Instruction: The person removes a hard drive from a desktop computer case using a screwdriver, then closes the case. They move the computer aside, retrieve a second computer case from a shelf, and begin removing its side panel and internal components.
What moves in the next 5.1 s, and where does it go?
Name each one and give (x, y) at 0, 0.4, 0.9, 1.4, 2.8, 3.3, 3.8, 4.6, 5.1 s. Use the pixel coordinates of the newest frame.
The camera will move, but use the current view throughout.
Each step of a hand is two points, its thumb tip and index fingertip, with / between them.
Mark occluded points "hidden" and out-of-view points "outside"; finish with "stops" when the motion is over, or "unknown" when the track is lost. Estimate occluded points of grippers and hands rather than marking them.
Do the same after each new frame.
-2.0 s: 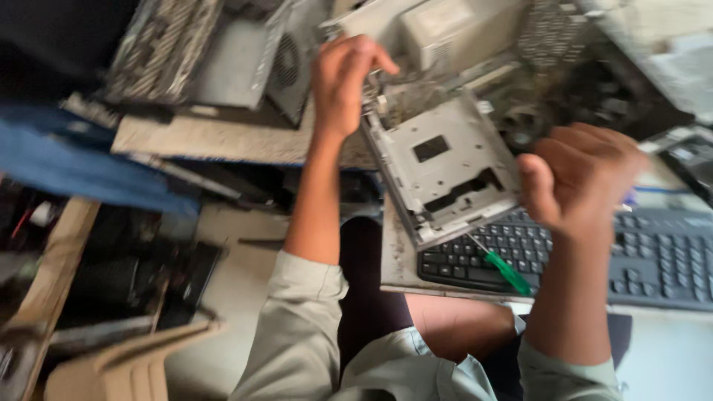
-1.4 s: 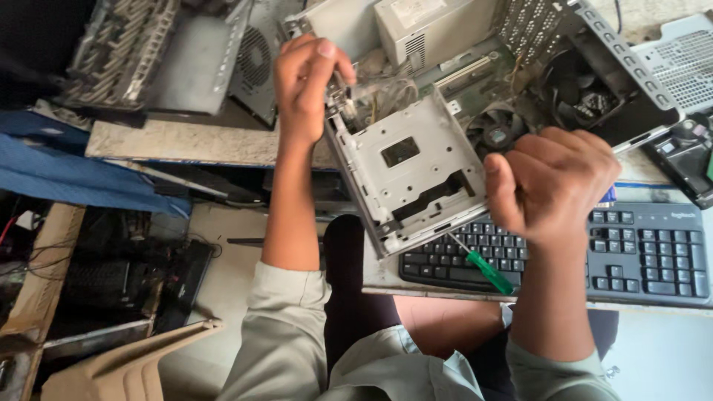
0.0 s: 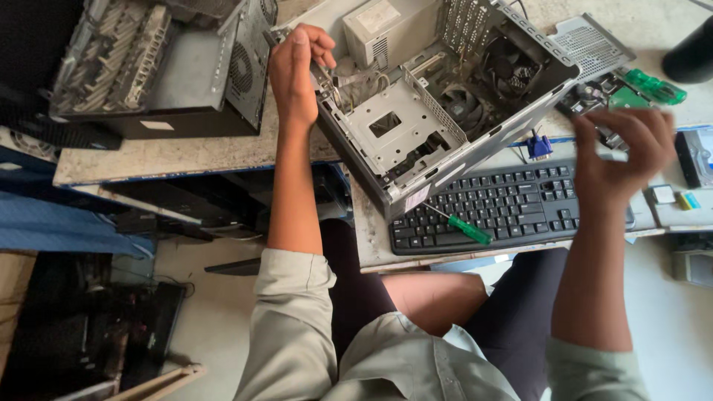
open desktop computer case with silver drive cage: (423, 95) (417, 102) (421, 111) (414, 114) (422, 99) (422, 93) (408, 92) (441, 92) (441, 92)
hard drive with green circuit board: (607, 100) (607, 100) (607, 100) (607, 100) (607, 100) (607, 100) (607, 100) (673, 131) outside
drive cable with black connector: (359, 82) (359, 82) (366, 73) (366, 56) (362, 57) (355, 55) (363, 92) stops
left hand: (296, 38)/(328, 48) (280, 36)/(319, 27) (279, 40)/(314, 28) (282, 35)/(317, 32) (293, 29)/(323, 38) (290, 32)/(319, 34) (294, 37)/(319, 43) (303, 23)/(325, 40) (330, 12)/(365, 13)
right hand: (575, 130)/(584, 129) (375, 71)/(365, 57) (388, 83)/(376, 66) (384, 70)/(377, 70) (392, 26)/(386, 29) (386, 67)/(358, 55) (612, 74)/(664, 38) (658, 159)/(704, 136) outside

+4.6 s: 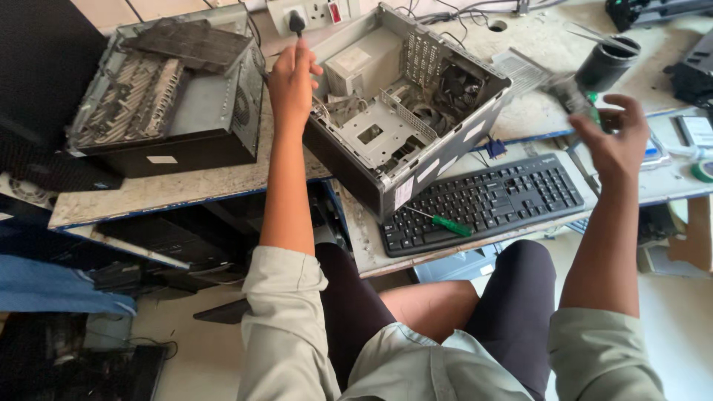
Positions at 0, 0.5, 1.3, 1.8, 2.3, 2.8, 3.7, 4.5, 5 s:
hard drive with green circuit board: (579, 102) outside (290, 15) (292, 19) (286, 20) (284, 13) (289, 14) (300, 17) (298, 14)
drive cable with black connector: (345, 109) (345, 109) (356, 90) (359, 73) (353, 71) (355, 39) (360, 39) (367, 40) (356, 33)
left hand: (300, 43)/(314, 60) (326, 28)/(345, 36) (287, 15)/(271, 13) (288, 18)/(269, 14) (280, 20)/(260, 16) (280, 14)/(261, 11) (291, 14)/(269, 8) (294, 15)/(270, 8) (294, 14)/(276, 7)
right hand: (575, 120)/(599, 102) (369, 13)/outside (378, 85)/(358, 78) (369, 76)/(358, 70) (359, 78)/(345, 77) (348, 41)/(352, 37) (349, 30)/(351, 36) (357, 30)/(382, 25) (356, 91)/(344, 79)

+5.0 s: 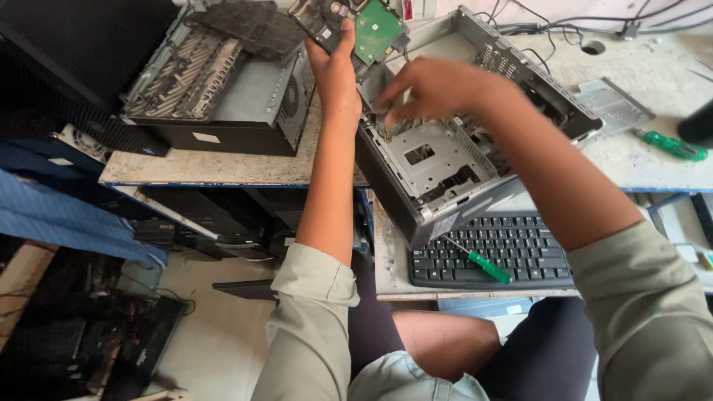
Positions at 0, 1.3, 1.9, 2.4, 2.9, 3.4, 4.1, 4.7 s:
drive cable with black connector: (405, 58) (400, 84) (396, 82) (388, 81) (403, 79) stops
left hand: (345, 26)/(329, 15) (359, 37)/(340, 33) (353, 31)/(338, 28) (352, 31)/(334, 25) (355, 35)/(340, 32) stops
right hand: (393, 121)/(384, 105) (405, 87)/(409, 71) (395, 105)/(395, 74) (388, 91)/(391, 76) (405, 71)/(416, 64) (407, 71)/(417, 60) stops

